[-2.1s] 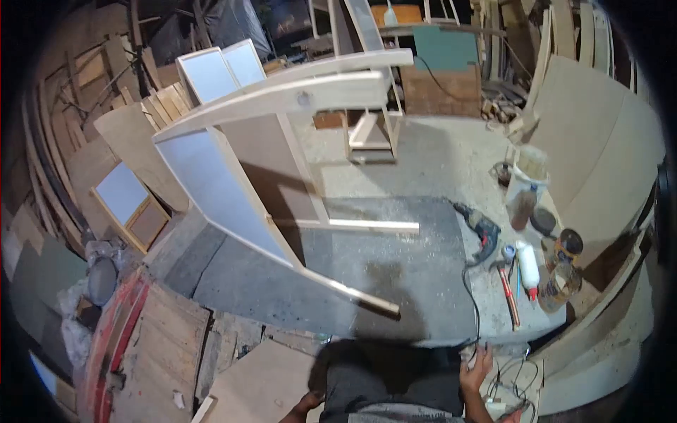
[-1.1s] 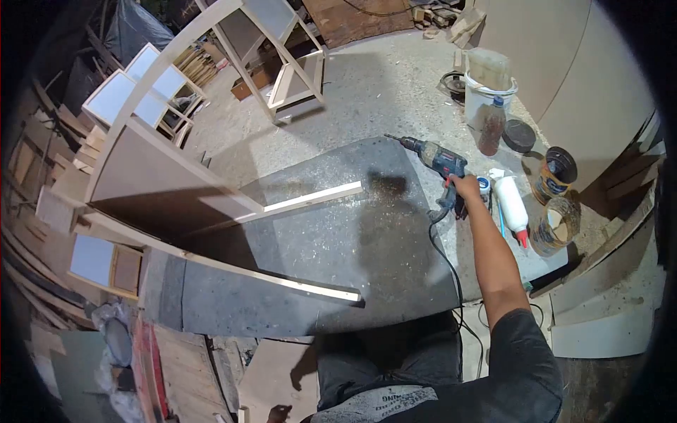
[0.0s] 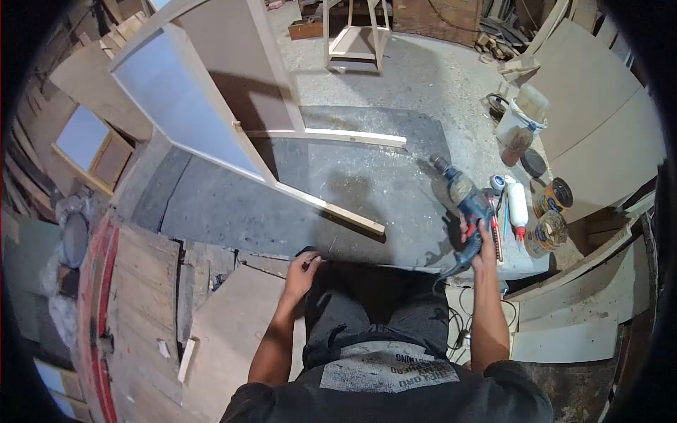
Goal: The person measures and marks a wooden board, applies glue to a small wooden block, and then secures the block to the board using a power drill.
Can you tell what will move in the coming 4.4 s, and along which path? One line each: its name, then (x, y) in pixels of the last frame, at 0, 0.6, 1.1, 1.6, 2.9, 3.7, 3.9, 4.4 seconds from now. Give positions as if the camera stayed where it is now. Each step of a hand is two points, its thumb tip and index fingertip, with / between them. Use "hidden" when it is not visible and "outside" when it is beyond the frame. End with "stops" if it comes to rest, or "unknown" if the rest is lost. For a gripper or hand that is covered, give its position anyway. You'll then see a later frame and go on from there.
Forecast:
blue corded power drill: (470, 201) (444, 217) stops
blue and white tape measure: (497, 182) (497, 182) (500, 166) (384, 255) (386, 245) (386, 246) (386, 246) (394, 221)
left hand: (317, 259)/(316, 256) (315, 260)/(314, 257) (327, 255)/(325, 250) (384, 265)/(382, 229) (350, 213)/(339, 203) (349, 214)/(340, 202) (349, 214)/(339, 202) (369, 187)/(356, 179)
right hand: (482, 219)/(474, 214) (482, 209)/(485, 217) (494, 168)/(503, 160) (380, 258)/(384, 243) (380, 227)/(381, 237) (380, 227)/(381, 236) (380, 227)/(381, 237) (400, 201)/(400, 211)

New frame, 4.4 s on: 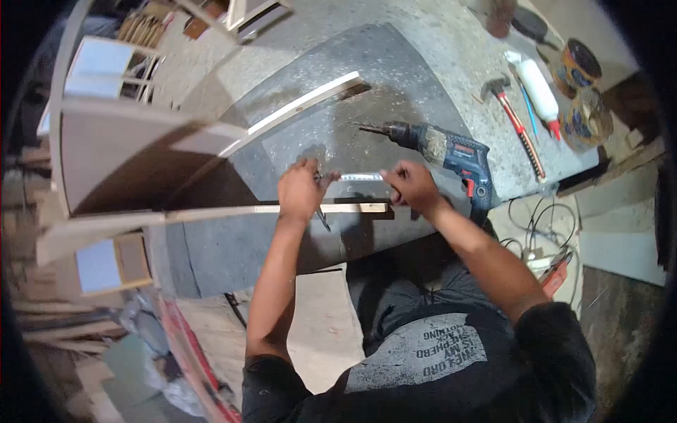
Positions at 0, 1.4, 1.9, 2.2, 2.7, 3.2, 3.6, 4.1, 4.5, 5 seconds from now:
blue corded power drill: (455, 151) (455, 151) (455, 151) (455, 151) (455, 151) (450, 152) (472, 185) (459, 230) (462, 231) (466, 226)
blue and white tape measure: (394, 186) (314, 99) (322, 101) (404, 92) (472, 60) stops
left hand: (337, 176)/(316, 174) (320, 89)/(303, 96) (328, 83)/(315, 96) (388, 51)/(411, 68) (328, 151)/(329, 144) (310, 265)/(318, 258) (347, 237)/(331, 224) (366, 219)/(327, 206) (367, 218)/(328, 206) unknown
right hand: (382, 174)/(391, 182) (353, 73)/(362, 82) (358, 67)/(368, 74) (402, 91)/(412, 67) (487, 117)/(499, 106) (466, 182)/(465, 173) (495, 230)/(497, 196) (484, 277)/(492, 242) (484, 274)/(495, 236) (488, 271)/(499, 232)

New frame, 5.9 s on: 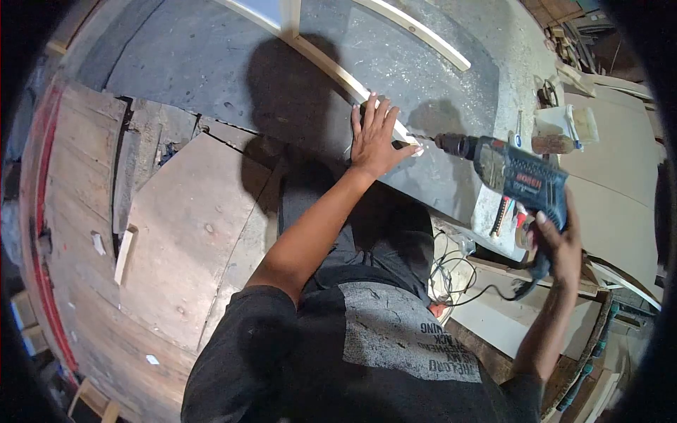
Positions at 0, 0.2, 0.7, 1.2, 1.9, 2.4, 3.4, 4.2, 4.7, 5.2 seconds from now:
blue corded power drill: (518, 174) (521, 139) (516, 115) (519, 112) (520, 121) (518, 118) (515, 131) (515, 129) (564, 147) (489, 166)
left hand: (415, 149)/(395, 107) (405, 147)/(396, 107) (543, 109)/(519, 95) (538, 92)/(513, 92) (540, 100)/(515, 98) (537, 99)/(510, 99) (530, 110)/(507, 106) (501, 97)/(485, 100) (408, 112)/(410, 94) (450, 261)/(459, 241)
right hand: (539, 216)/(557, 186) (549, 176)/(560, 135) (538, 141)/(539, 83) (536, 141)/(534, 82) (538, 143)/(540, 91) (534, 141)/(537, 90) (532, 155)/(541, 98) (532, 150)/(536, 97) (595, 188)/(605, 150) (506, 197)/(491, 189)

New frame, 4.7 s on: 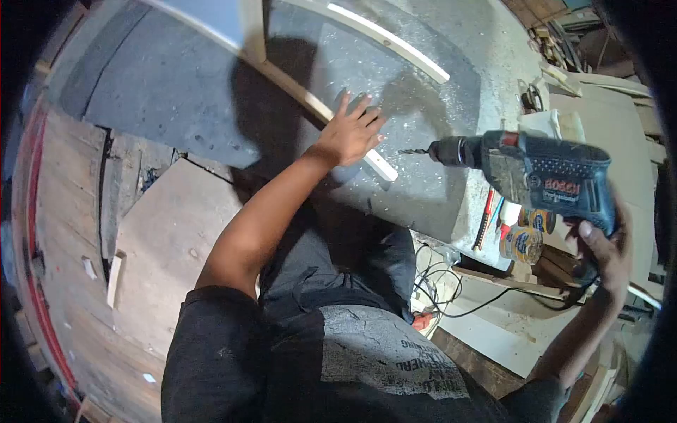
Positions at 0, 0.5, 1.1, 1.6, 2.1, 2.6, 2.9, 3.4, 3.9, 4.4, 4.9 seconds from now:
blue corded power drill: (545, 174) (470, 183) (458, 175) stops
left hand: (379, 137)/(382, 117) (426, 285)/(435, 265) (414, 216)/(419, 208) (366, 141)/(366, 125) (363, 140)/(357, 123) (359, 141)/(354, 124) (369, 143)/(359, 128) (381, 160)/(368, 132) (380, 158)/(369, 133) (380, 144)/(370, 130) (386, 160)/(380, 129)
right hand: (576, 225)/(591, 177) (486, 215)/(471, 208) (496, 180)/(494, 181) (468, 157)/(465, 154) (395, 163)/(390, 158) (389, 166)/(383, 156) (437, 205)/(443, 190) (454, 241)/(453, 235) (461, 243)/(461, 238) (458, 257)/(455, 252) (507, 240)/(506, 238)

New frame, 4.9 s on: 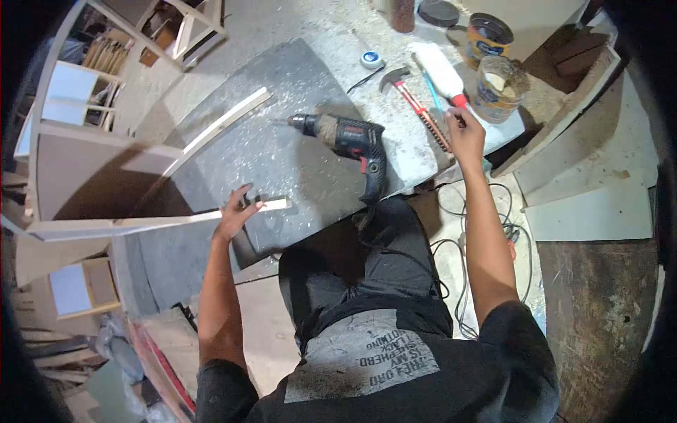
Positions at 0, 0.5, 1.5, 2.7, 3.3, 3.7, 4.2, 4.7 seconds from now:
small white glue bottle: hidden hidden (332, 140) (275, 205) (275, 204) (277, 202) (278, 201) (339, 173)
right hand: (449, 116)/(450, 114) (500, 73)/(502, 73) (333, 146)/(330, 139) (269, 212)/(277, 211) (269, 210)/(278, 209) (271, 208)/(280, 208) (275, 207)/(283, 207) (335, 176)/(337, 173)

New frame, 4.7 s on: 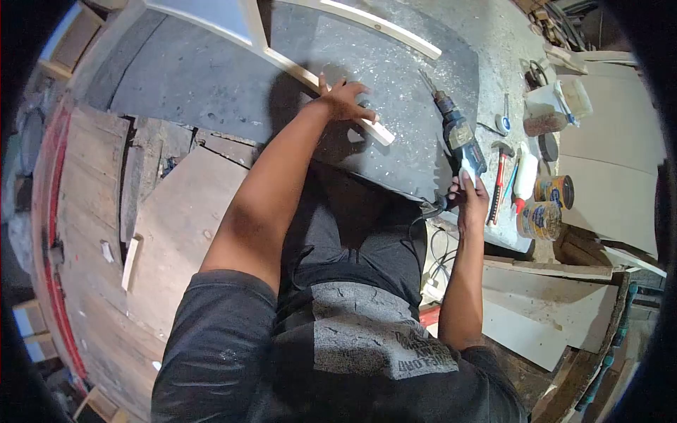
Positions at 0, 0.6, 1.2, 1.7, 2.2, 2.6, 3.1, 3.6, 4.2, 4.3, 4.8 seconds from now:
small white glue bottle: (467, 174) (475, 183) (473, 181) (480, 187) (553, 229) (555, 214) (542, 211) hidden hidden hidden hidden
right hand: (465, 174)/(461, 172) (474, 183)/(469, 181) (472, 184)/(467, 181) (480, 186)/(477, 182) (548, 228)/(550, 229) (556, 214)/(559, 214) (538, 214)/(544, 209) (548, 212)/(552, 213) (550, 207)/(551, 210) (550, 206)/(551, 209) (549, 186)/(554, 186)

